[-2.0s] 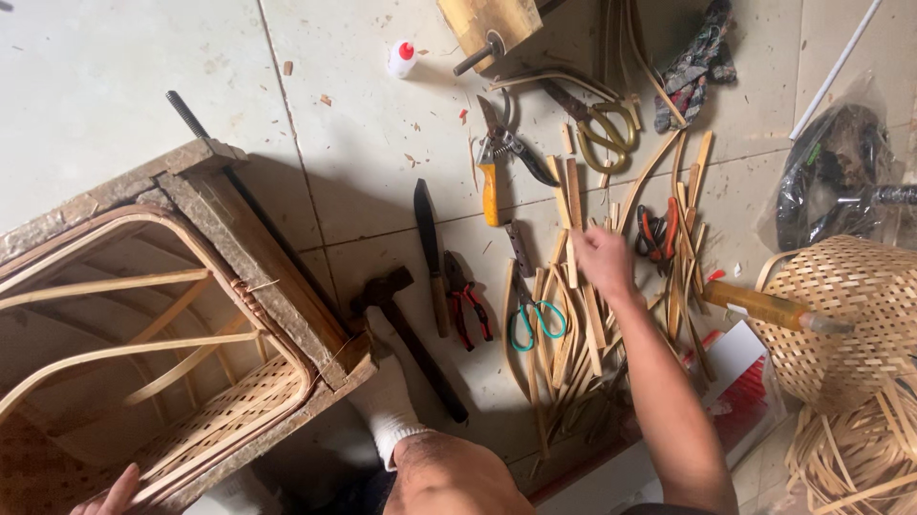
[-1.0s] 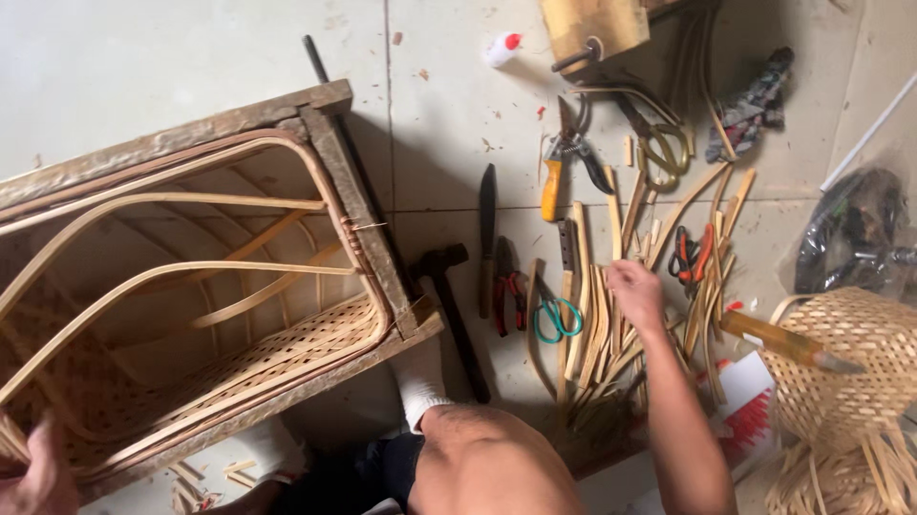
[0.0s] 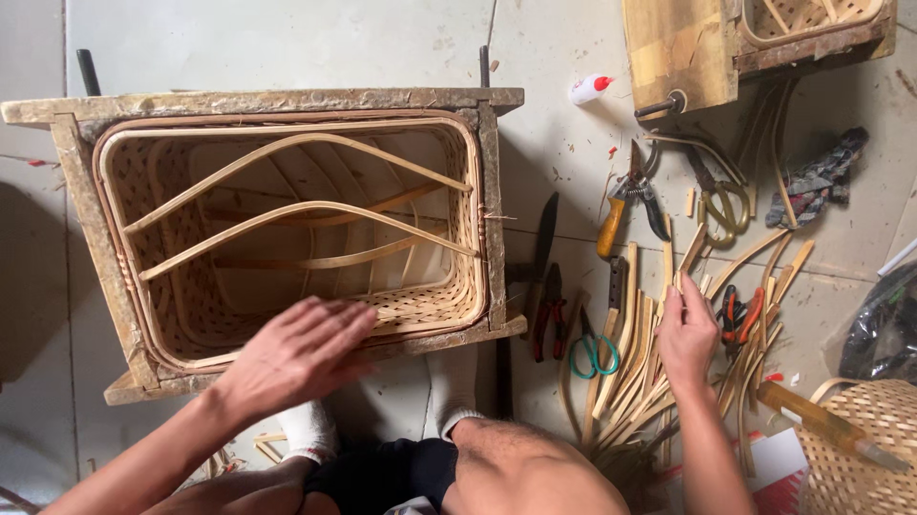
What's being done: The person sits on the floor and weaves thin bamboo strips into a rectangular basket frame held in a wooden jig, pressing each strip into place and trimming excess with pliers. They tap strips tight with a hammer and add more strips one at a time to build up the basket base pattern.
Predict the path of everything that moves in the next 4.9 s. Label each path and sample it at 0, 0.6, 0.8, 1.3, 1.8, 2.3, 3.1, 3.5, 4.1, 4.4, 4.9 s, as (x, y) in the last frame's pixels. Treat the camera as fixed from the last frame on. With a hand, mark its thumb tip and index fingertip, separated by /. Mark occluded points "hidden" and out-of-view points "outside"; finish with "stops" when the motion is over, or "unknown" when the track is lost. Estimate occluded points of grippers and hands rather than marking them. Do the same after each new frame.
thin bamboo strip: (673, 308) (473, 222) (461, 215) (466, 228) (463, 226) (465, 230) (462, 239) (447, 220) stops
thin bamboo strip: hidden hidden hidden hidden hidden hidden hidden (476, 25) (579, 28) (416, 215) (422, 226)
left hand: (361, 364)/(364, 301) (391, 355)/(392, 305) (390, 354)/(394, 310) (383, 358)/(398, 312) (391, 349)/(402, 313) (422, 148)/(401, 78) (404, 149)/(419, 93) (377, 167)/(323, 135) (370, 152)/(318, 127) (369, 267)/(345, 197) (362, 364)/(362, 323)
right hand: (676, 290)/(686, 273) (489, 134)/(490, 94) (469, 138)/(472, 100) (475, 161)/(479, 124) (453, 160)/(456, 124) (451, 170)/(454, 138) (451, 172)/(457, 145) (473, 8)/(478, 3) outside (407, 150)/(416, 93) (416, 153)/(416, 112)

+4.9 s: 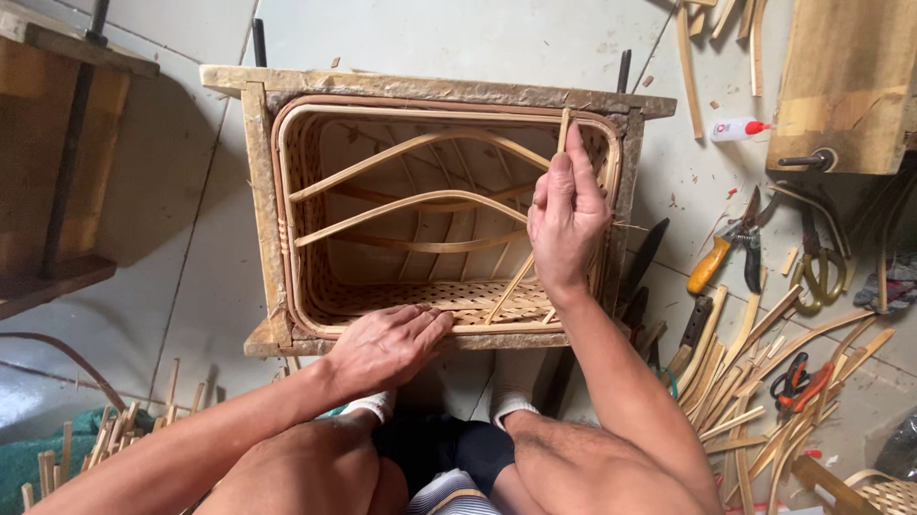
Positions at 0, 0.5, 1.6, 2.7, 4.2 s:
thin bamboo strip: (542, 236) (543, 238) (537, 264) (526, 206) (526, 206)
thin bamboo strip: hidden hidden (625, 9) outside (473, 252)
left hand: (440, 351)/(449, 312) (432, 344)/(447, 315) (479, 151)/(528, 135) (464, 159)/(416, 118) (423, 147)/(477, 120)
right hand: (563, 165)/(573, 125) (560, 169)/(571, 131) (515, 183)/(519, 154) outside (466, 181)/(470, 147)

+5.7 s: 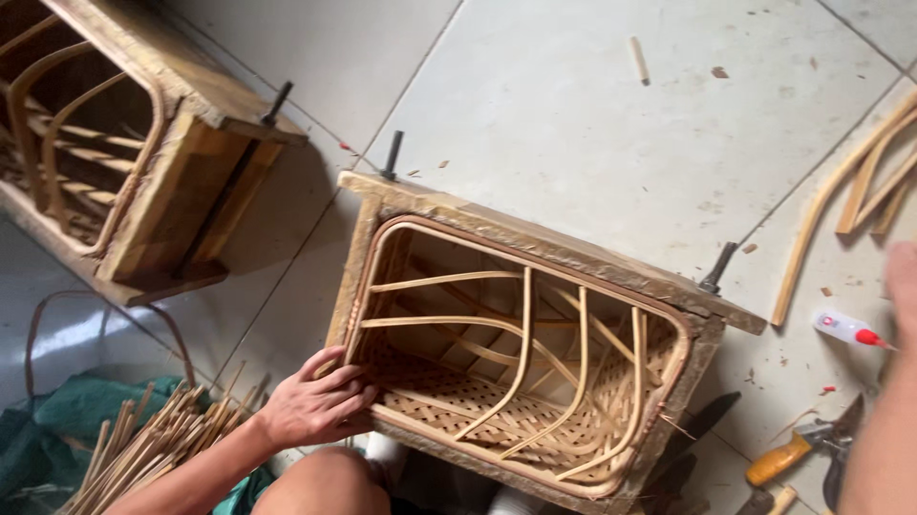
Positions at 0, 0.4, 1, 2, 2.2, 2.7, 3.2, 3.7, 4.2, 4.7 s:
wider curved bamboo strip: hidden hidden (508, 340) (482, 362) (470, 365) outside outside (704, 497) stops
left hand: (368, 418)/(376, 386) (407, 428)/(410, 392) (485, 399)/(504, 359) (406, 432)/(420, 405) (401, 451)/(418, 404) (381, 358)/(389, 330) (349, 389)/(363, 373) (335, 376)/(347, 358) (329, 374)/(339, 355) (348, 426)/(375, 376)

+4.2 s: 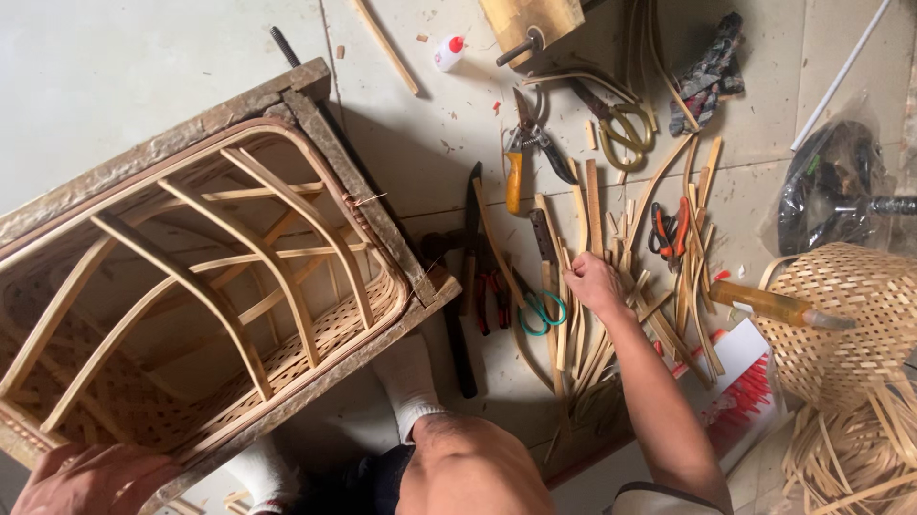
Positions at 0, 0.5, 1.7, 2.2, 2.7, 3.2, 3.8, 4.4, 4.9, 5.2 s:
woven bamboo basket in wooden jig: (179, 303) (179, 303) (179, 303) (179, 303) (179, 303) (179, 303) (159, 243) (138, 232) (159, 224) (163, 220)
red-handled pliers: (490, 290) (490, 290) (490, 290) (490, 290) (490, 290) (490, 290) (523, 253) (82, 359) (55, 362) (59, 366)
thin bamboo strip: hidden (596, 255) (205, 293) (207, 313) (69, 218) stops
left hand: (168, 472)/(168, 449) (210, 486)/(190, 427) (191, 393)/(155, 354) (99, 239)/(106, 196) (72, 325)/(53, 282) outside (148, 407)/(166, 403) (167, 357)/(181, 387) (185, 353)/(204, 382) (187, 353)/(206, 378)
right hand: (561, 267)/(572, 263) (600, 210)/(605, 198) (150, 236)/(133, 196) (140, 257)/(129, 222) (241, 261)/(219, 221) (506, 277)/(514, 250) (515, 260)/(526, 231) (240, 311)/(190, 283) (187, 318)/(166, 292) (185, 327)/(166, 302)

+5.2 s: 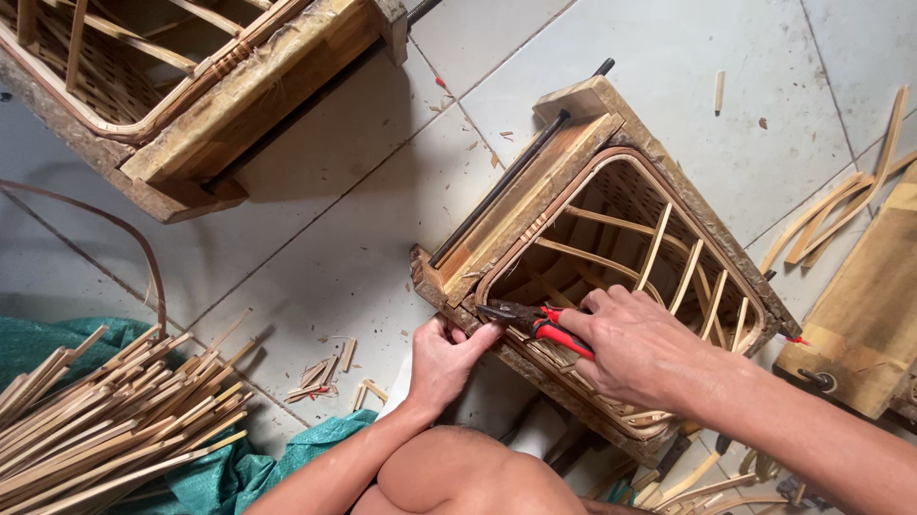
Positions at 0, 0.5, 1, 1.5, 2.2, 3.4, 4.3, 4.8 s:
woven bamboo basket in wooden jig: (609, 283) (609, 283) (609, 283) (609, 283) (613, 295) (597, 303) (621, 313) (621, 313)
red-handled pliers: (542, 322) (545, 333) (546, 316) (536, 322) (795, 392) (660, 357) hidden hidden
ball-peen hammer: (573, 466) (573, 466) (573, 466) (573, 466) (573, 466) (573, 466) (685, 510) (635, 497)
left hand: (492, 326)/(470, 343) (494, 328)/(473, 346) (467, 322)/(439, 299) (486, 301)/(468, 249) (484, 276)/(472, 225) (429, 368)/(502, 370) (469, 392)/(517, 390) (469, 389)/(519, 380)
right hand: (579, 361)/(561, 318) (586, 377)/(574, 334) (564, 368)/(556, 354) (562, 371)/(576, 371) (766, 417)/(755, 409) (584, 433)/(601, 426) (649, 502)/(643, 501) (608, 494)/(615, 471)

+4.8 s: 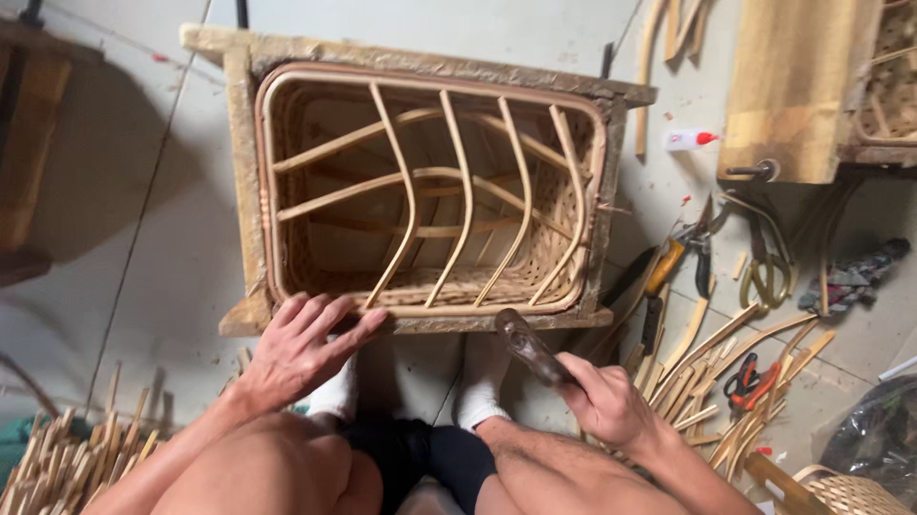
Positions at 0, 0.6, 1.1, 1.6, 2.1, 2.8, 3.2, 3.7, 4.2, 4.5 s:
ball-peen hammer: (552, 369) (424, 344) (362, 347) (391, 265) (322, 336) (238, 235) (171, 199) (190, 70) (388, 34) (400, 73)
left hand: (349, 334)/(383, 303) (337, 323)/(331, 280) (291, 269)/(268, 211) (240, 246)/(271, 232) (228, 249)/(267, 237) (204, 244)/(272, 234) (230, 241)/(277, 235) (316, 243)/(249, 170) (227, 86)/(221, 60) outside/(298, 39)
right hand: (560, 379)/(556, 352) (457, 366)/(448, 333) (413, 367)/(405, 330) (452, 247)/(434, 282) (395, 347)/(378, 314) (345, 253)/(330, 221) (320, 208)/(309, 180) (339, 113)/(331, 96) (476, 95)/(468, 68) (458, 110)/(452, 111)

